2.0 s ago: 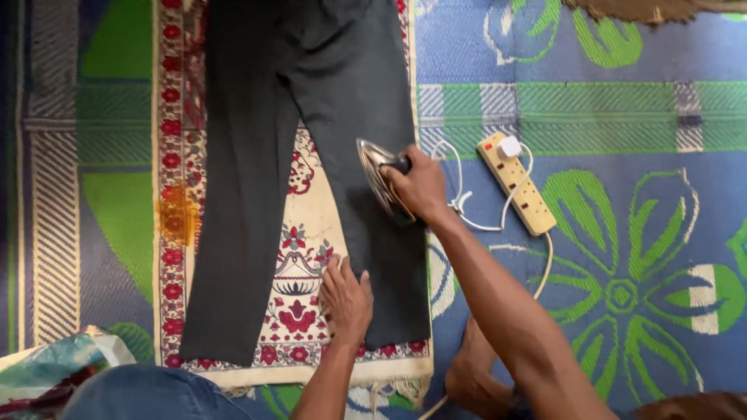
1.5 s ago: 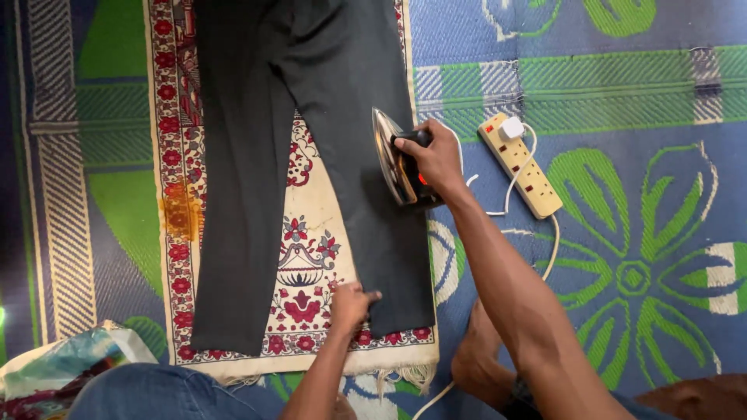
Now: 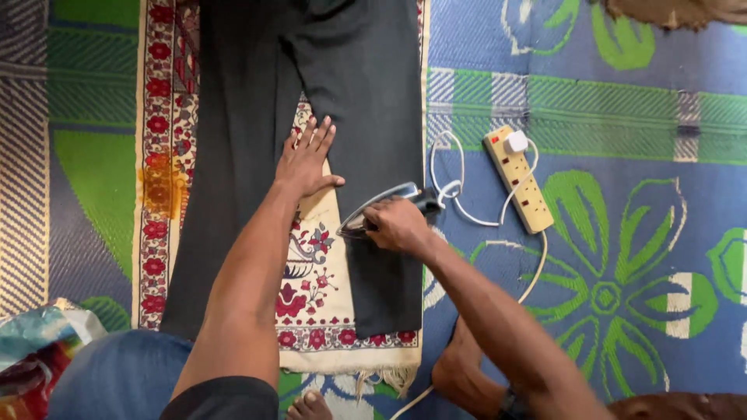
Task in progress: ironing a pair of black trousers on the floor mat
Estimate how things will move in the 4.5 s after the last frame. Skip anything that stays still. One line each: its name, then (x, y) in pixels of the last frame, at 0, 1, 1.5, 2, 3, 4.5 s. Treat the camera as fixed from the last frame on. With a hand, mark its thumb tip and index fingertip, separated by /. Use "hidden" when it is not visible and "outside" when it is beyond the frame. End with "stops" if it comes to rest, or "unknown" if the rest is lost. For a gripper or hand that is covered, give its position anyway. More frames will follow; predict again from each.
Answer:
silver and black electric iron: (389, 209) (397, 203) (402, 215) (403, 242) (413, 236) (401, 261)
left hand: (344, 180)/(333, 124) (340, 176)/(331, 120) (339, 176)/(330, 120) (380, 200)/(379, 165) (383, 209)/(374, 172) (355, 217)/(353, 176)
right hand: (371, 237)/(373, 225) (370, 218)/(382, 211) (380, 233)/(390, 223) (398, 272)/(392, 264) (400, 271)/(400, 259) (387, 282)/(386, 273)

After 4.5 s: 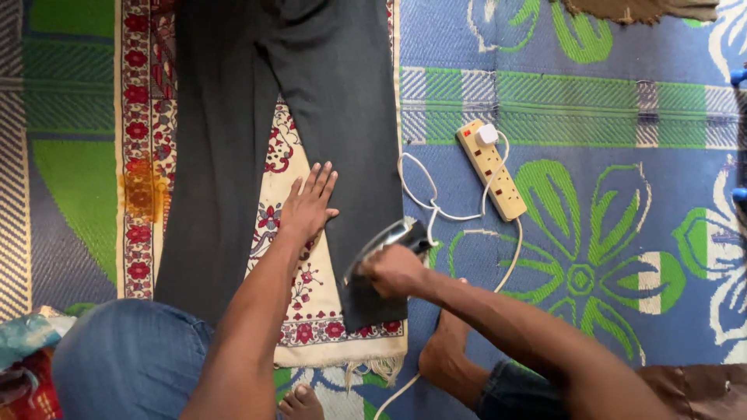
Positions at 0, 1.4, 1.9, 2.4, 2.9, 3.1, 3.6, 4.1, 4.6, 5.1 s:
silver and black electric iron: (386, 251) (388, 185) (389, 179) (381, 130) (371, 103) (366, 94) (339, 136) (344, 155) (359, 173) (352, 195)
left hand: (339, 211)/(335, 172) (350, 207)/(334, 176) (348, 206)/(332, 174) (346, 200)/(330, 166) (336, 206)/(318, 173) (335, 208)/(317, 175) (282, 154)/(303, 116) (277, 166)/(308, 117) (287, 152)/(316, 103) (298, 168)/(293, 129)
right hand: (373, 273)/(371, 264) (386, 174)/(396, 169) (386, 164)/(401, 149) (380, 111)/(394, 101) (369, 94)/(383, 90) (365, 91)/(380, 94) (336, 128)/(351, 126) (333, 150)/(347, 149) (345, 161)/(357, 160) (344, 185)/(357, 179)

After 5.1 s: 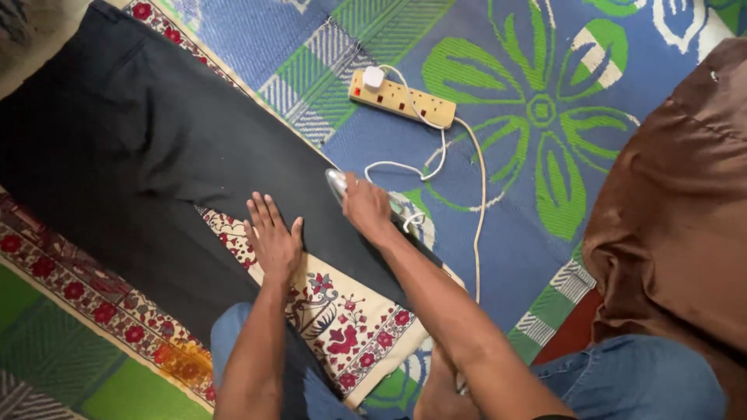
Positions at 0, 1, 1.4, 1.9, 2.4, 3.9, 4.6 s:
silver and black electric iron: (356, 198) (395, 235) (410, 251) (419, 255) (422, 263) (422, 279) (430, 270)
left hand: (300, 219)/(265, 197) (325, 254)/(268, 211) (324, 254)/(275, 215) (344, 265)/(323, 229) (353, 274)/(328, 233) stops
right hand: (343, 198)/(347, 184) (379, 246)/(380, 234) (394, 253)/(399, 243) (409, 262)/(413, 251) (416, 285)/(410, 271) (421, 305)/(415, 300) (424, 301)/(422, 295)

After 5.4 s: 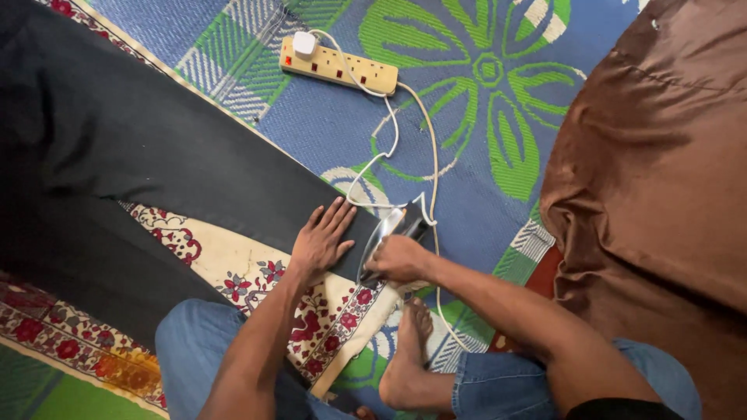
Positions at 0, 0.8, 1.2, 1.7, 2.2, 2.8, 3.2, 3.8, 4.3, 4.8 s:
silver and black electric iron: (390, 241) (373, 243) (363, 238) (345, 231) (342, 202) (320, 169) (291, 152) (258, 107) (231, 92) (199, 86)
left hand: (353, 242)/(352, 207) (267, 208)/(234, 179) (232, 197)/(192, 172) (200, 196)/(152, 175) (226, 188)/(221, 151) (220, 173)/(174, 154) (216, 171)/(171, 151) (216, 168)/(165, 149) (217, 168)/(163, 149) (213, 168)/(158, 150)
right hand: (383, 277)/(375, 272) (368, 270)/(352, 268) (352, 259)/(350, 250) (329, 241)/(338, 237) (333, 196)/(344, 187) (310, 161)/(322, 150) (284, 144)/(294, 133) (250, 99)/(262, 86) (219, 81)/(232, 70) (184, 71)/(196, 58)

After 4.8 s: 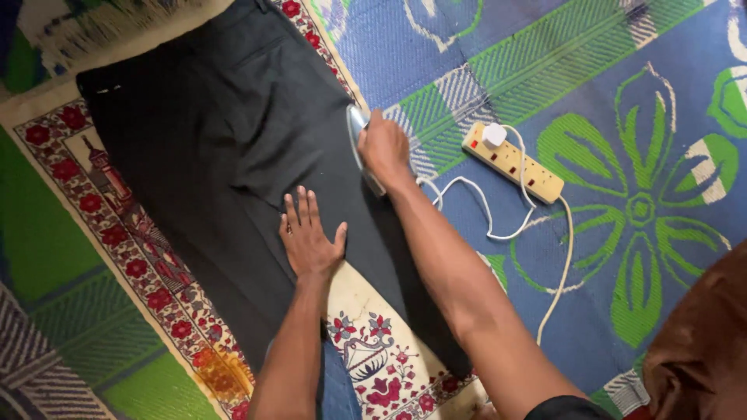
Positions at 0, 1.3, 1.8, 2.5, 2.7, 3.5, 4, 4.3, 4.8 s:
silver and black electric iron: (365, 149) (295, 66) (290, 53) (279, 68) (267, 60) (256, 67) (285, 98) (309, 126) (327, 155)
left hand: (343, 222)/(308, 190) (239, 76)/(221, 37) (234, 74)/(202, 25) (234, 89)/(191, 31) (234, 91)/(189, 30) (236, 103)/(191, 30) (236, 109)/(192, 31) (235, 92)/(197, 24) (246, 123)/(223, 83)
right hand: (361, 134)/(375, 127) (287, 46)/(300, 34) (282, 30)/(295, 17) (271, 47)/(281, 28) (257, 34)/(267, 18) (246, 44)/(258, 28) (281, 81)/(294, 67) (299, 116)/(314, 102) (313, 151)/(327, 141)

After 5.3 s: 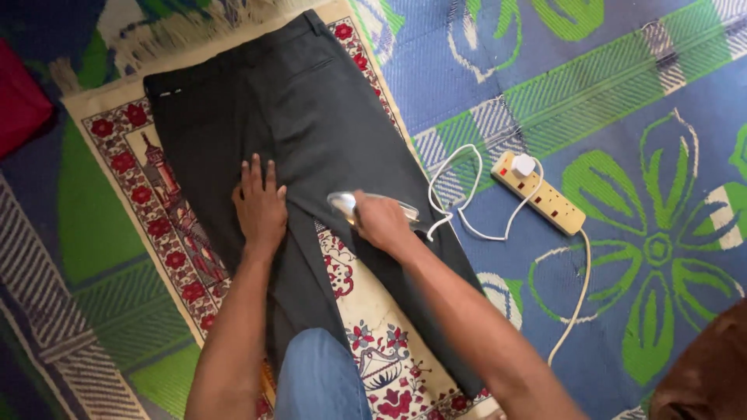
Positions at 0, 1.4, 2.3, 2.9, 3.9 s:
silver and black electric iron: (370, 210) (403, 285) (457, 364) (503, 371) (491, 353)
left hand: (285, 188)/(272, 162) (371, 238)/(377, 206) (385, 257)/(388, 217) (386, 260)/(385, 221) (425, 407)/(428, 397)
right hand: (353, 212)/(360, 201) (385, 291)/(395, 281) (442, 381)/(438, 369) (494, 391)/(487, 378) (491, 354)/(499, 341)

